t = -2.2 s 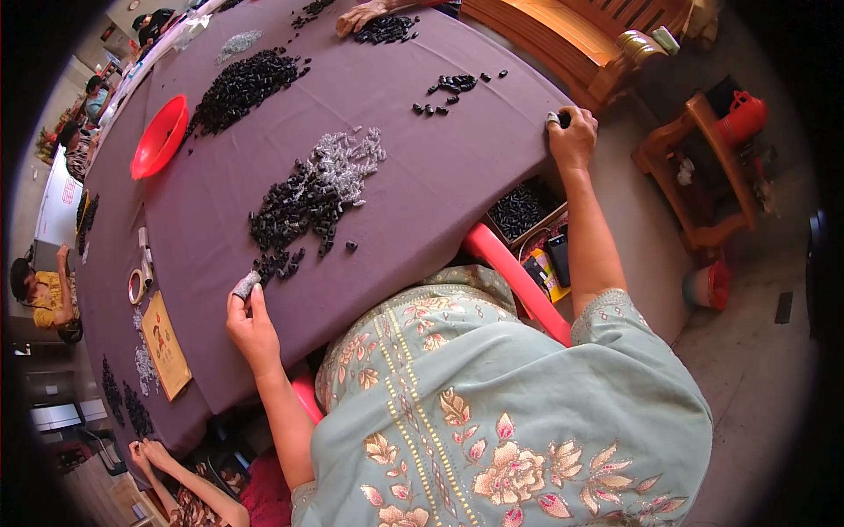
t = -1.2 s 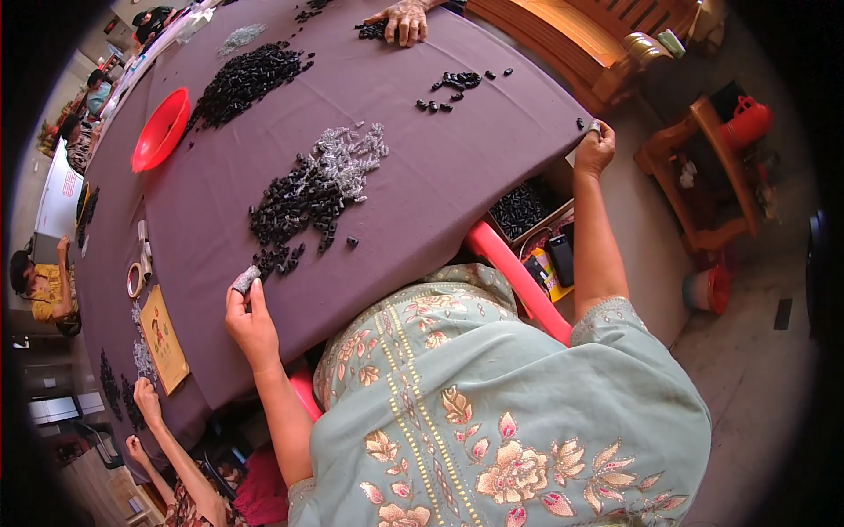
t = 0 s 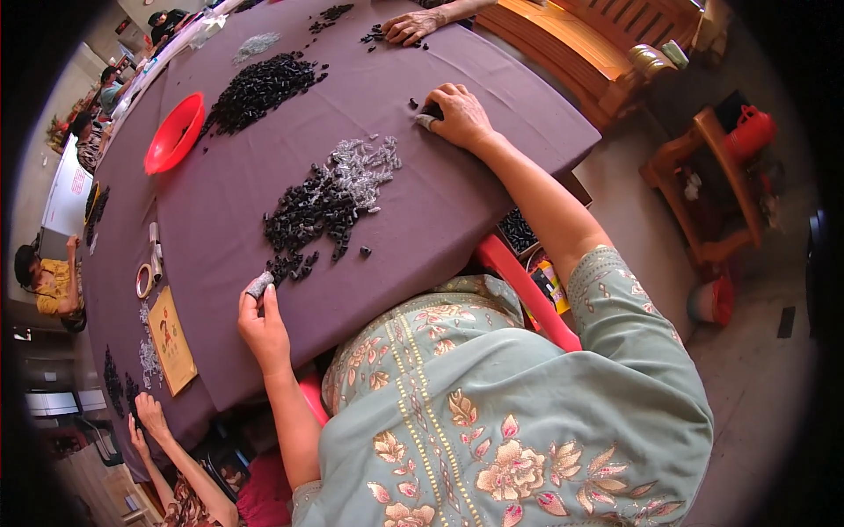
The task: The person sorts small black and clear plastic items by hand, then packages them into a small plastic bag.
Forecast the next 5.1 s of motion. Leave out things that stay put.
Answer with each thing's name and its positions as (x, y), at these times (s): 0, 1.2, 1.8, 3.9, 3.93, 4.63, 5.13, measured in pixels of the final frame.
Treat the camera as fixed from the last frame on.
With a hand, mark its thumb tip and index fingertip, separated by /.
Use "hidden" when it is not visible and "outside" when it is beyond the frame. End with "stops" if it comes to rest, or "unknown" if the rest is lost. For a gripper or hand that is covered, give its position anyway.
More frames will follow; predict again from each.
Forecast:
handful of black plastic pieces: (434, 111) (558, 133) hidden hidden hidden hidden hidden
pile of black plastic pieces: (310, 219) (310, 219) (310, 219) (310, 219) (310, 219) (304, 219) (290, 224)
left hand: (267, 287)/(265, 279) (266, 287)/(264, 279) (266, 287)/(263, 278) (278, 283)/(270, 276) (280, 282)/(270, 274) (399, 219)/(357, 192) (359, 194)/(301, 167)
right hand: (430, 125)/(426, 98) (548, 130)/(555, 126) (586, 138)/(589, 130) (599, 154)/(605, 144) (602, 152)/(609, 142) (410, 185)/(397, 164) (415, 192)/(396, 171)

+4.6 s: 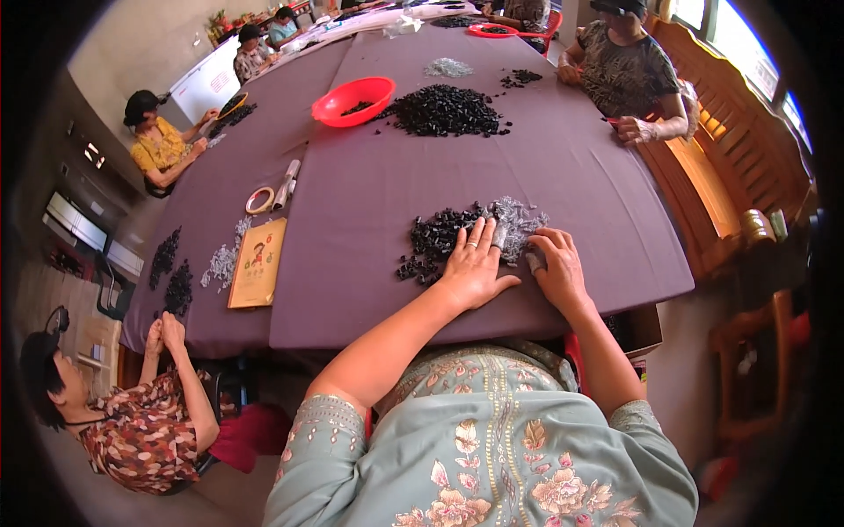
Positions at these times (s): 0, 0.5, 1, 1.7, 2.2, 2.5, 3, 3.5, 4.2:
pile of black plastic pieces: (438, 240) (427, 237) (433, 235) (464, 242) (440, 239) stops
left hand: (516, 281)/(492, 242) (496, 245)/(459, 197) (486, 250)/(448, 207) (446, 209)/(445, 201) (463, 278)/(456, 271) (468, 280)/(463, 278) (477, 274)/(470, 272) (453, 278)/(454, 272) (451, 286)/(450, 280)
right hand: (538, 259)/(537, 237) (539, 266)/(533, 242) (538, 267)/(531, 242) (536, 276)/(518, 254) (532, 288)/(515, 268) (523, 284)/(510, 262) (527, 273)/(515, 247) (512, 265)/(496, 249) (545, 267)/(534, 250)

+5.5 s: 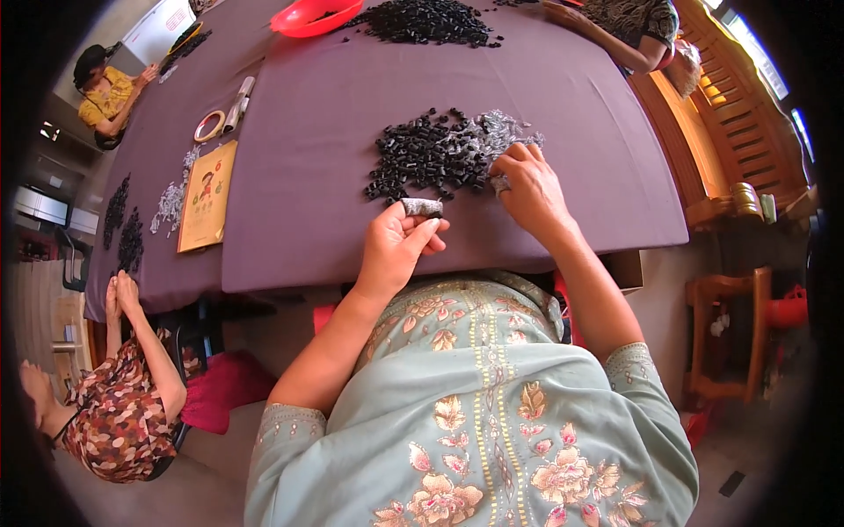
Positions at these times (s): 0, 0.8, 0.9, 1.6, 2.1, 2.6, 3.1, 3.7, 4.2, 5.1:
small black plastic cap: (437, 215) (444, 221) (456, 224) (460, 226) (462, 235) (462, 232) (455, 230) (448, 223) (455, 229) hidden
small clear plastic piece: hidden (476, 199) (473, 211) (466, 224) (468, 227) (466, 226) (465, 225) (462, 220) (461, 227) (495, 194)
left hand: (433, 220)/(435, 212) (441, 225)/(446, 217) (452, 230)/(458, 221) (456, 232)/(458, 220) (461, 241)/(463, 233) (460, 238)/(462, 227) (454, 236)/(453, 223) (454, 229)/(453, 219) (458, 235)/(457, 226) (472, 210)/(465, 200)
right hand: (509, 190)/(497, 174) (486, 200)/(480, 189) (483, 209)/(476, 198) (472, 234)/(469, 224) (486, 241)/(475, 222) (491, 228)/(480, 208) (485, 241)/(471, 223) (486, 232)/(472, 219) (478, 238)/(467, 227) (504, 204)/(500, 192)

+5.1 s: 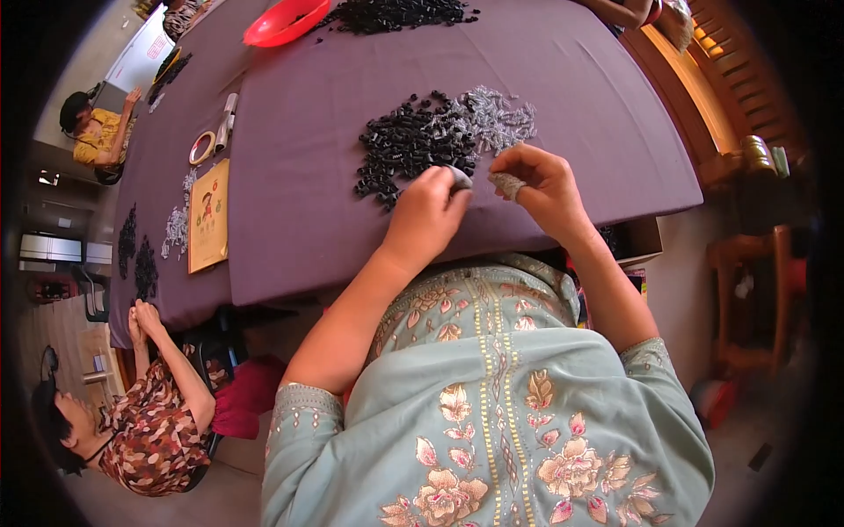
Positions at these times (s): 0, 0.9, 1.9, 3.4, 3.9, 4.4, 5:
small black plastic cap: hidden (460, 205) (456, 227) (450, 236) (393, 233) (391, 234) (452, 221)
small clear plastic piece: (489, 174) (465, 202) (460, 225) (451, 232) (395, 225) (395, 226) (454, 214)
left hand: (468, 193)/(459, 183) (451, 201)/(456, 200) (455, 234)/(457, 224) (448, 238)/(454, 234) (389, 237)/(393, 232) (388, 238)/(393, 233) (450, 223)/(455, 221)
right hand: (500, 183)/(494, 171) (490, 221)/(474, 199) (477, 229)/(468, 218) (467, 241)/(456, 228) (421, 214)/(403, 203) (426, 213)/(409, 197) (464, 215)/(456, 210)

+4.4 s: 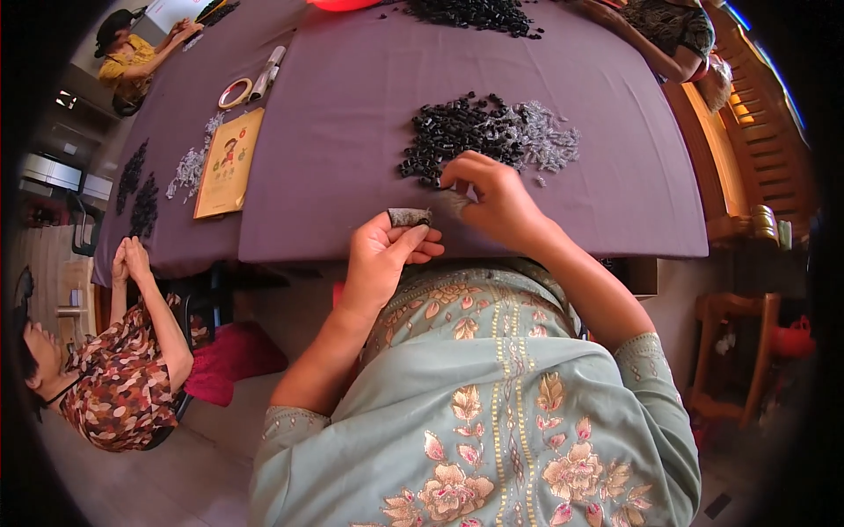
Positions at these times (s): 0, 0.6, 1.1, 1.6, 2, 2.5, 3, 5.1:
small black plastic cap: (425, 221) (488, 222) (490, 220) (496, 217) (495, 215) hidden hidden hidden
small clear plastic piece: (430, 215) (492, 216) (494, 217) hidden hidden hidden hidden hidden
left hand: (422, 226)/(426, 221) (487, 223)/(490, 222) (488, 224)/(491, 218) (495, 219)/(496, 218) (493, 217)/(498, 216) (486, 205)/(494, 199) (486, 208)/(495, 209) (487, 215)/(499, 220)
right hand: (463, 209)/(450, 189) (502, 218)/(496, 211) (501, 226)/(498, 219) (519, 232)/(506, 211) (518, 232)/(502, 205) (498, 233)/(488, 183) (505, 232)/(488, 189) (484, 235)/(483, 201)

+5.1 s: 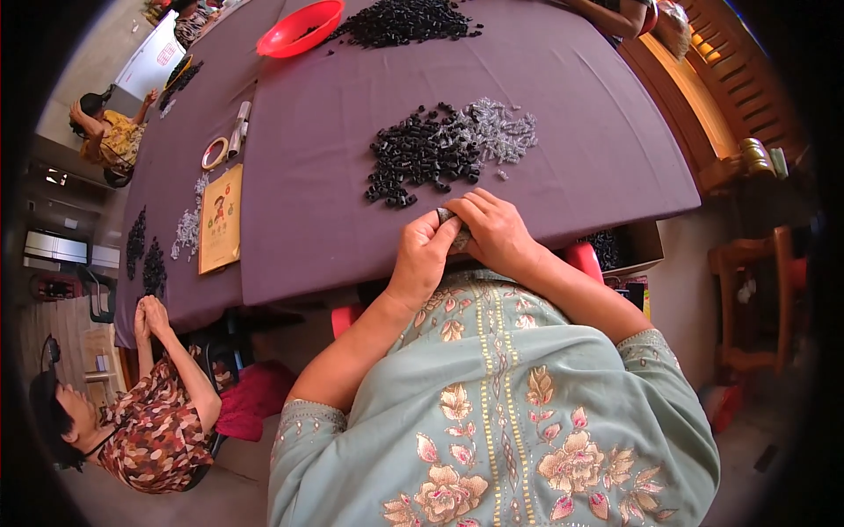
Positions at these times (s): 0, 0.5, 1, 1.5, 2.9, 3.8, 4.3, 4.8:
right hand: (459, 239)/(449, 208) (456, 235)/(447, 200) (461, 233)/(447, 199) (463, 234)/(447, 201) (469, 234)/(452, 201) (474, 238)/(452, 199) (470, 236)/(451, 203) (497, 208)/(479, 179)

